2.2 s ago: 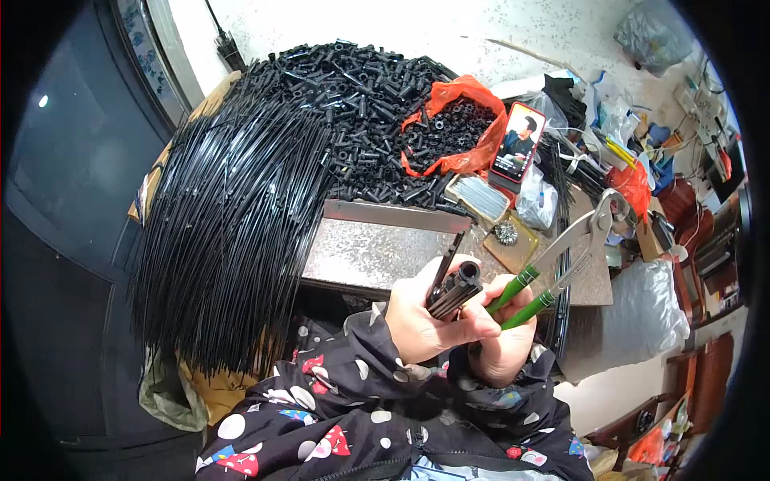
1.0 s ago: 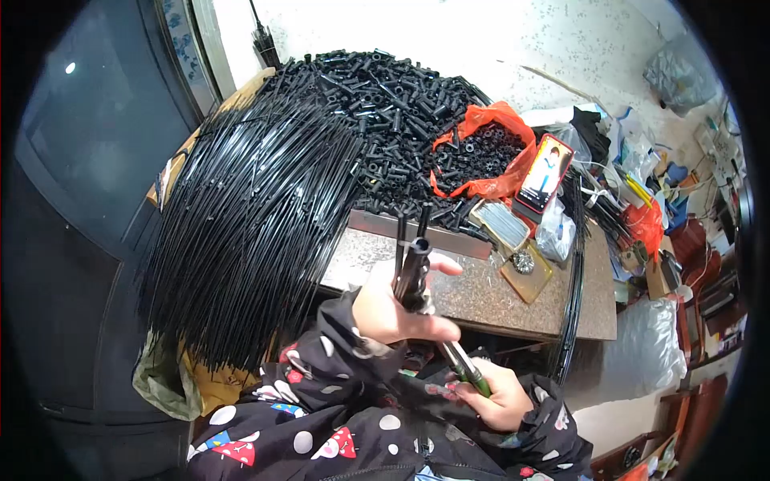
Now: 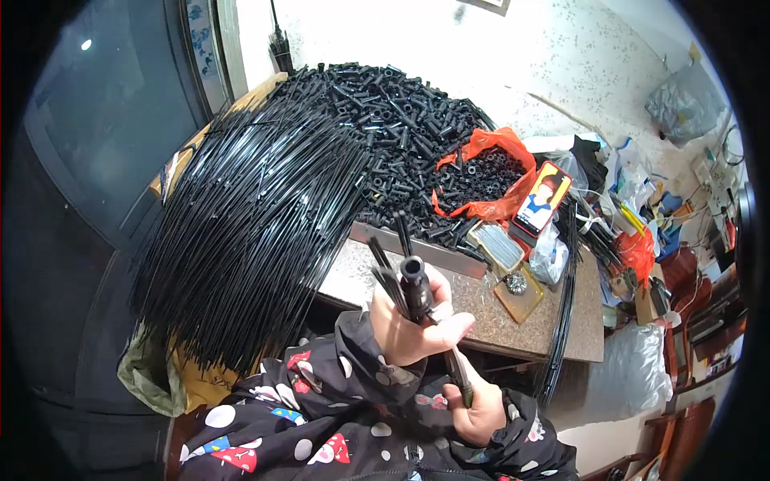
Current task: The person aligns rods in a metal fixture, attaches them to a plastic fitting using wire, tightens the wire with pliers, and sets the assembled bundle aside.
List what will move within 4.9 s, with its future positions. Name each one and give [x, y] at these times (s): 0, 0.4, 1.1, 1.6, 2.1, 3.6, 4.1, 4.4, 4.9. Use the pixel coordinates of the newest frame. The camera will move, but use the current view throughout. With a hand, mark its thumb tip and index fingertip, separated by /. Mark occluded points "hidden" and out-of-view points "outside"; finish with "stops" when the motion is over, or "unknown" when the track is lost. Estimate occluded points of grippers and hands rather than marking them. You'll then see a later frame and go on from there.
green-handled pliers: [457, 367] [456, 370] [463, 353] [482, 310] [491, 310] stops
black rod bundle with fitting: [409, 289] [408, 288] [402, 287] [360, 331] [501, 383] [517, 307] [457, 369] [449, 374] [471, 370]
small black plastic ring fitting: hidden hidden hidden hidden hidden hidden [480, 333] [475, 336] [483, 352]
left hand: [464, 322]/[445, 304] [458, 323]/[444, 304] [448, 324]/[440, 290] [165, 214]/[190, 238] [407, 358]/[408, 380] [484, 194]/[491, 194] [466, 335]/[481, 320] [460, 338]/[479, 331] [475, 341]/[484, 336]
right hand: [452, 392]/[450, 350] [451, 391]/[451, 350] [462, 375]/[460, 337] [488, 337]/[503, 317] [616, 408]/[595, 382] [550, 290]/[543, 286] [485, 354]/[488, 337] [475, 357]/[484, 339] [489, 357]/[477, 332]

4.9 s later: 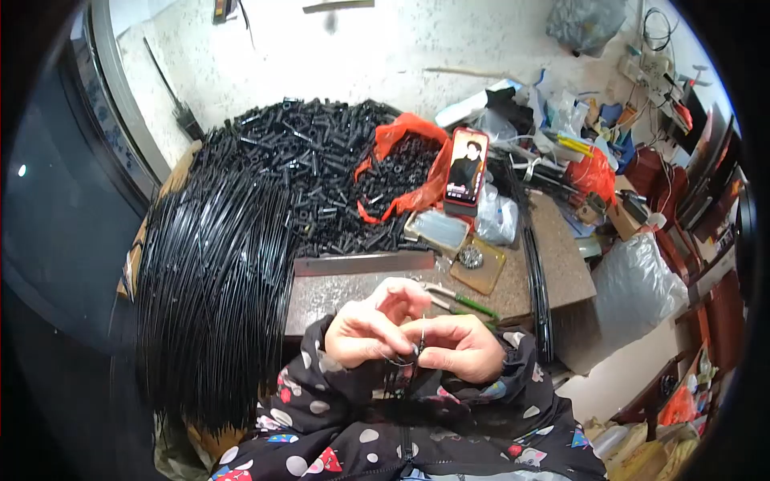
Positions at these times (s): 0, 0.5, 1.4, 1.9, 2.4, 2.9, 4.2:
green-handled pliers: [457, 302] [457, 302] [457, 302] [457, 302] [423, 341] [407, 376] [416, 365]
black rod bundle with fitting: [402, 373] [433, 341] [404, 364] [347, 354] [328, 319] [345, 347] [351, 325]
small black plastic ring fitting: [409, 352] [438, 318] [400, 347] [345, 343] [326, 309] [344, 336] [348, 313]
left hand: [393, 346]/[400, 338] [423, 333]/[418, 321] [386, 354]/[414, 346] [376, 355]/[386, 337] [306, 286]/[351, 275] [337, 316]/[379, 304] [397, 349]/[378, 300]
right hand: [421, 355]/[400, 334] [440, 334]/[438, 309] [426, 365]/[444, 337] [453, 334]/[456, 305] [452, 387]/[456, 369] [442, 406]/[422, 405] [428, 383]/[418, 358]

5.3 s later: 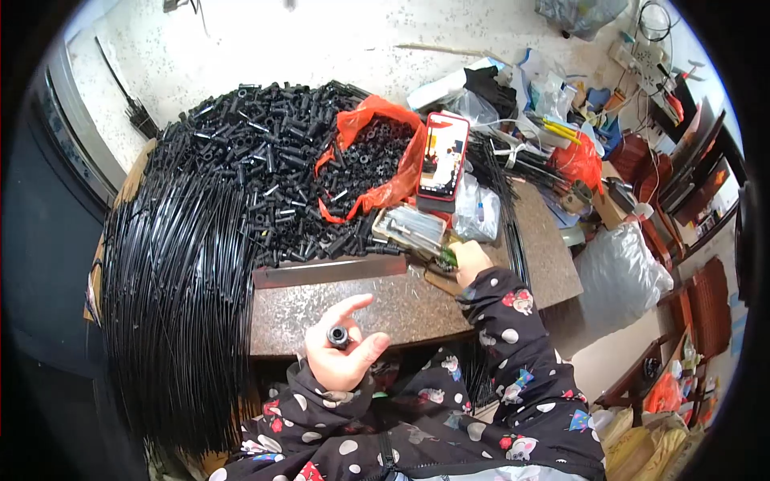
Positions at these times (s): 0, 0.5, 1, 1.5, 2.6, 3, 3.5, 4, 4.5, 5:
green-handled pliers: [423, 244] [420, 248] [491, 283] [478, 324] [385, 416] [399, 396] [375, 409] [369, 410] [369, 307] [382, 310]
black rod bundle with fitting: [340, 343] [336, 364] [351, 413] [327, 429] [261, 417] [277, 405] [217, 437] [217, 441] [218, 433] [438, 318]
small black plastic ring fitting: [338, 335] [338, 346] [382, 359] [370, 375] [309, 368] [318, 362] [282, 378] [272, 392] [215, 421] hidden
left hand: [389, 337]/[366, 297] [381, 344]/[369, 315] [429, 373]/[406, 316] [418, 397]/[384, 325] [361, 397]/[346, 350] [356, 370]/[343, 352] [330, 396]/[316, 351] [322, 403]/[315, 389] [237, 401]/[246, 377] [55, 385]/[100, 237]
right hand: [459, 261]/[451, 250] [458, 264]/[452, 252] [431, 329]/[447, 315] [392, 379]/[414, 356] [407, 444]/[375, 413] [410, 424]/[407, 414] [377, 435]/[357, 401] [371, 442]/[352, 413] [382, 332]/[399, 311] [473, 361]/[487, 313]

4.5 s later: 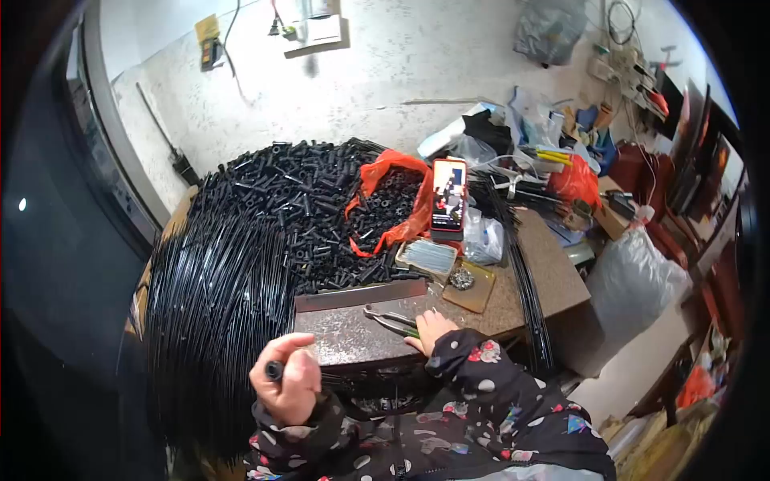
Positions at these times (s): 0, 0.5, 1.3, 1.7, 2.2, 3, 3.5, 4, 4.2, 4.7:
black rod bundle with fitting: [277, 375] [443, 293] [548, 222] [538, 234] hidden hidden [534, 241] hidden hidden hidden
bunch of assembled black rod bundles: hidden [403, 150] [403, 150] [403, 150] [417, 157] [414, 135] [557, 88] [542, 257] [535, 259] [554, 289]
left hand: [296, 353]/[305, 335] [178, 285]/[230, 215] [359, 313]/[352, 302] [363, 324]/[357, 313] [359, 320]/[354, 311] [359, 317]/[353, 308] [357, 321]/[351, 312] [357, 323]/[350, 316] [361, 327]/[357, 320] [396, 409]/[394, 403]
right hand: [407, 341]/[421, 323] [479, 338]/[484, 296] [559, 292]/[573, 259] [554, 286]/[567, 264] [468, 197]/[471, 180] [457, 173]/[462, 160] [557, 146]/[566, 133] [554, 311]/[570, 281] [543, 315]/[548, 277] [482, 432]/[487, 433]

